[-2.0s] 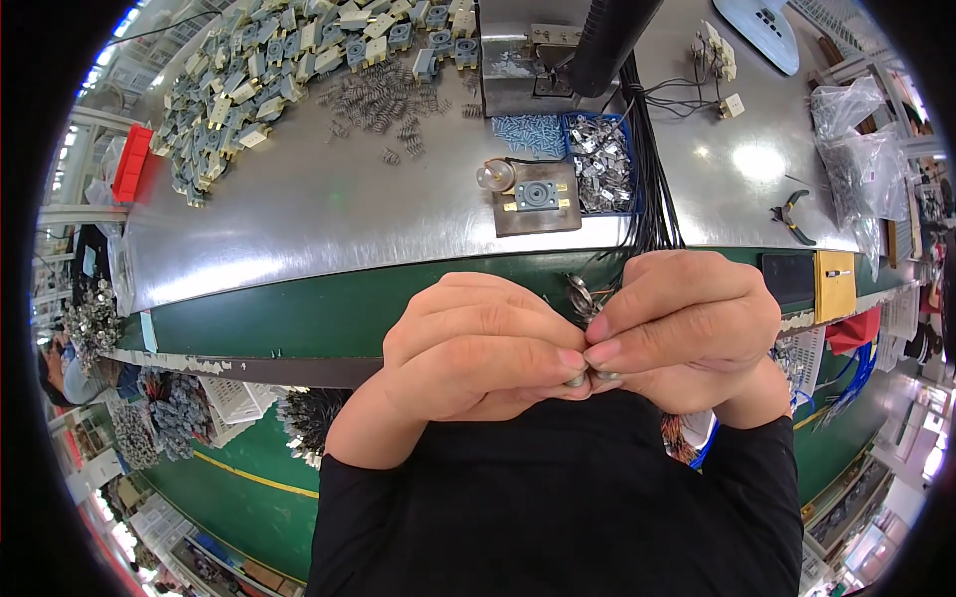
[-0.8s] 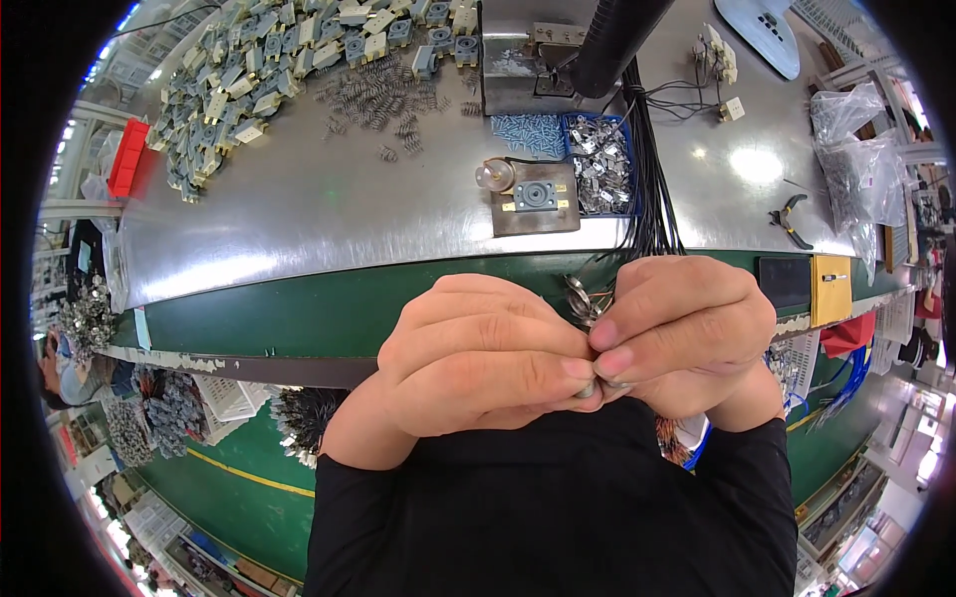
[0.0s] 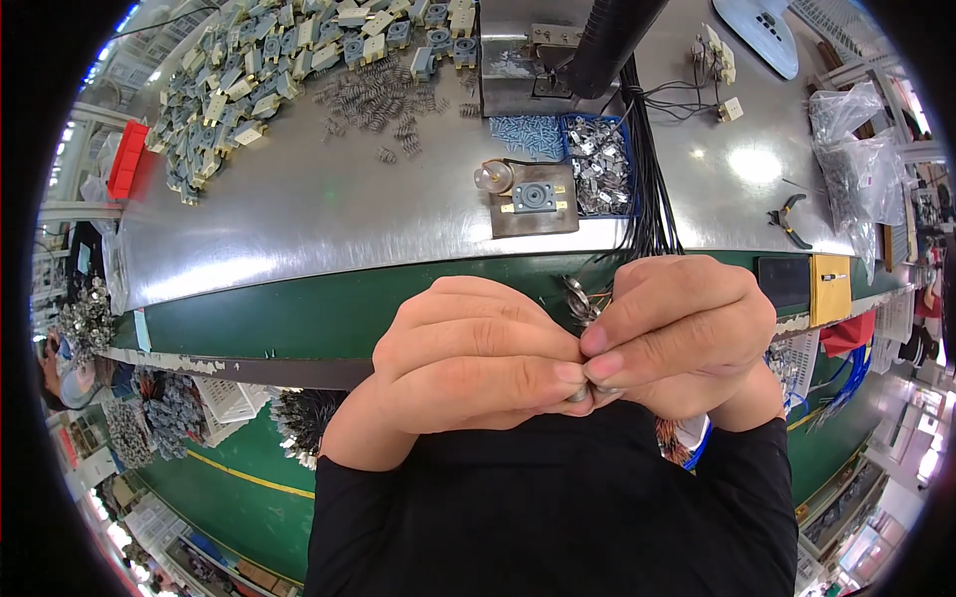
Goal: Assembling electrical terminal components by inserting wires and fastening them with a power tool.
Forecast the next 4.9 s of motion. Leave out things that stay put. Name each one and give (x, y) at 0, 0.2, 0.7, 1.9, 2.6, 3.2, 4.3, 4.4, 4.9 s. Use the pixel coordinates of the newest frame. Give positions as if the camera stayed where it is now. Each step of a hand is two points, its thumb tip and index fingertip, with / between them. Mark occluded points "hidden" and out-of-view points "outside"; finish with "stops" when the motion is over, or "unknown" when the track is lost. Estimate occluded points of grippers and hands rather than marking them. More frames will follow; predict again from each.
small coil spring: (578, 394) (579, 396) (578, 357) (582, 344) (581, 348) (574, 367) (568, 372) stops
small coil spring: (606, 390) (607, 393) (605, 351) (600, 350) (603, 352) (595, 368) (590, 374) (591, 379) (590, 383)
left hand: (585, 404)/(567, 372) (584, 403)/(567, 371) (587, 371)/(576, 336) (568, 373)/(562, 316) (559, 335)/(561, 326) (582, 353)/(566, 340) (574, 355)/(559, 351) (573, 357)/(563, 355) (575, 361)/(562, 358)
right hand: (581, 391)/(588, 365) (589, 393)/(592, 366) (590, 364)/(594, 326) (581, 371)/(598, 333) (584, 349)/(600, 330) (580, 354)/(596, 339) (577, 365)/(595, 354) (577, 367)/(596, 357) (579, 369)/(595, 365)

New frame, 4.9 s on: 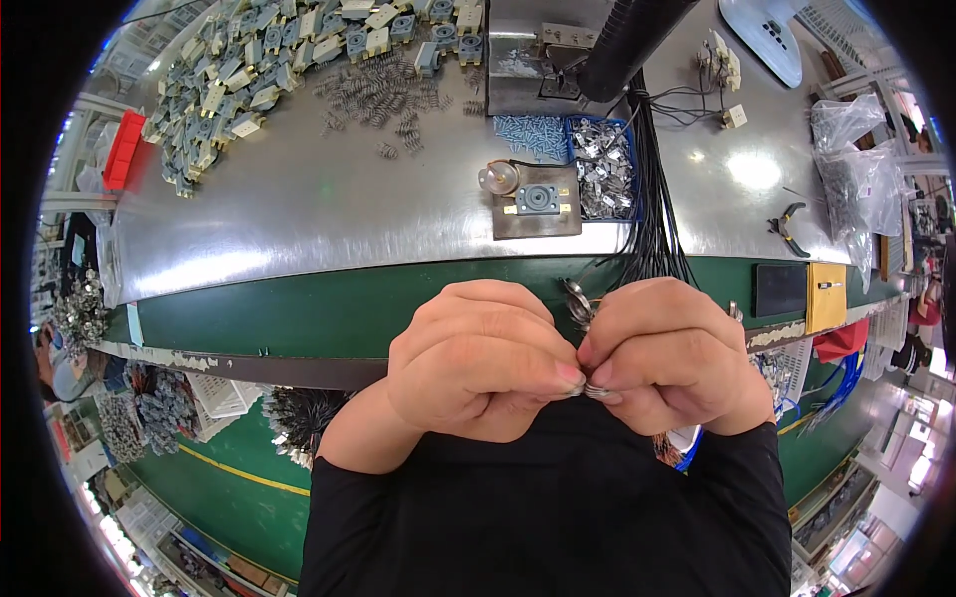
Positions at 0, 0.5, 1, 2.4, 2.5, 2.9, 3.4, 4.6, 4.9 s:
small coil spring: (577, 388) (574, 392) (572, 395) (558, 358) (527, 341) (444, 309) (399, 269) (386, 233) hidden
small coil spring: (596, 393) (597, 396) (596, 398) (601, 377) (645, 361) (838, 304) hidden hidden hidden
left hand: (580, 369)/(570, 368) (574, 376)/(568, 380) (574, 378)/(569, 379) (565, 361)/(560, 340) (526, 348)/(526, 309) (442, 335)/(425, 286) (391, 264)/(391, 245) (377, 222)/(385, 206) (552, 317)/(528, 276)
right hand: (584, 378)/(602, 375) (583, 377)/(593, 365) (578, 385)/(603, 380) (589, 372)/(609, 359) (637, 362)/(659, 343) (831, 304)/(833, 304) (857, 322)/(850, 316) (904, 314)/(897, 302) (694, 388)/(736, 329)

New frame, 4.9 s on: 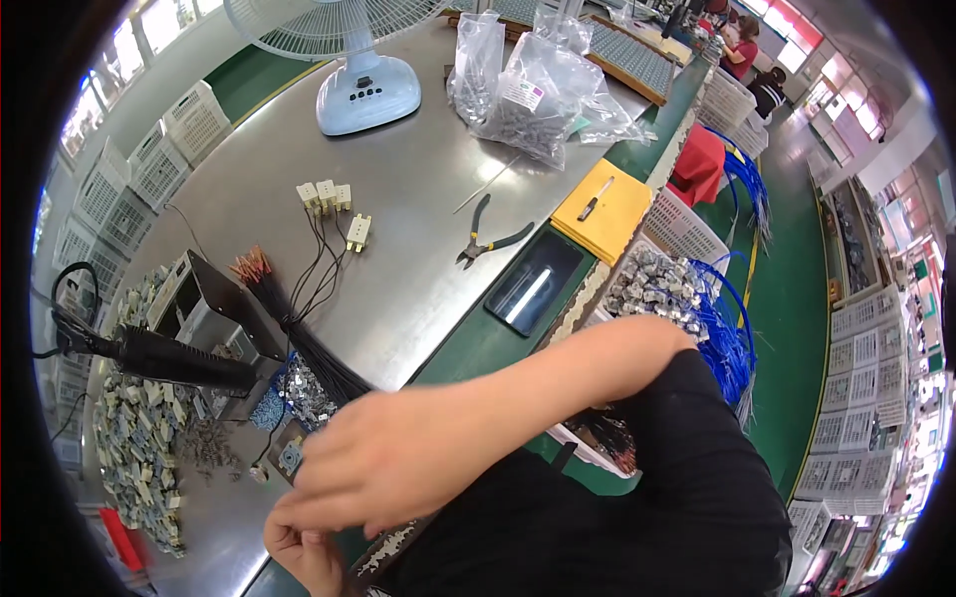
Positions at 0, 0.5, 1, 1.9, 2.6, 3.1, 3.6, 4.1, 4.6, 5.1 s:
left hand: (305, 536)/(300, 514) (306, 561)/(288, 511) (241, 538)/(254, 518) (247, 525)/(263, 511) (243, 543)/(256, 529) (236, 540)/(249, 528) (349, 532)/(347, 509) (211, 518)/(225, 513) (208, 470)/(216, 461) (228, 468)/(229, 453)
right hand: (383, 527)/(306, 515) (330, 555)/(318, 543) (669, 158)/(662, 155) (659, 160)/(661, 170) (665, 154)/(660, 158) (602, 85)/(572, 70) (356, 535)/(333, 541) (330, 406)/(322, 400) (318, 406)/(312, 403) (316, 393)/(309, 392)

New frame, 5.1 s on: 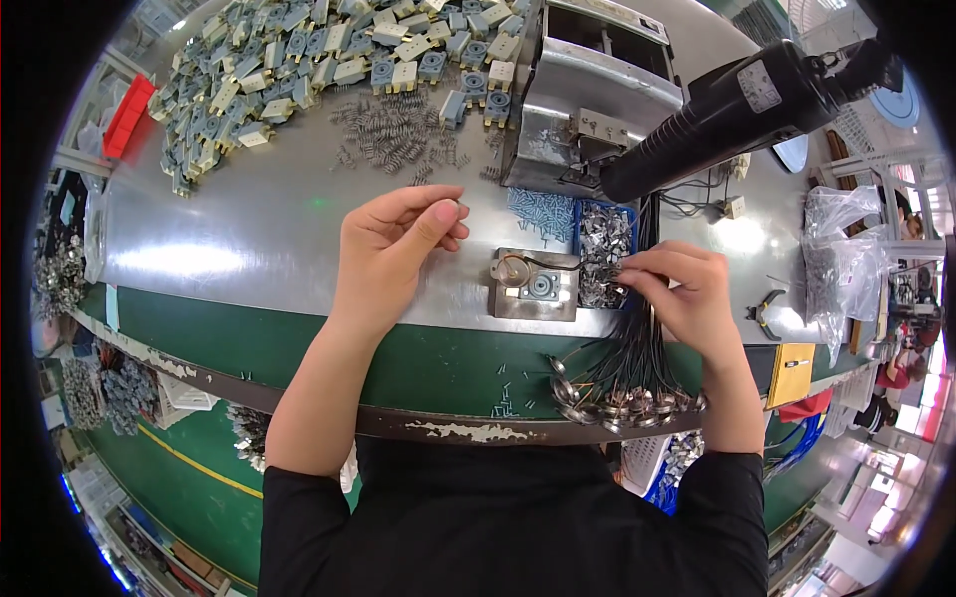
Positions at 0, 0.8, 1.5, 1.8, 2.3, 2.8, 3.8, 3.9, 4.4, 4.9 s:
round metal cap with black wire: (511, 272) (507, 275) (562, 265) (581, 262) (613, 257) (581, 283) (590, 238) (589, 238) (548, 246) (550, 265)
left hand: (443, 205)/(456, 191) (469, 221)/(475, 218) (532, 299)/(540, 281) (557, 305)/(556, 287) (550, 302)/(551, 284) (556, 317)/(548, 295) (550, 302)/(552, 278) (550, 302)/(553, 277) (539, 303)/(532, 225) (548, 288)/(557, 241)
right hand: (635, 275)/(630, 266) (597, 267)/(567, 245) (663, 265)/(652, 270) (666, 271)/(666, 249) (643, 248)/(642, 257) (618, 275)/(610, 273) (625, 248)/(616, 241) (626, 248)/(616, 242) (592, 255)/(582, 244) (597, 266)/(587, 258)

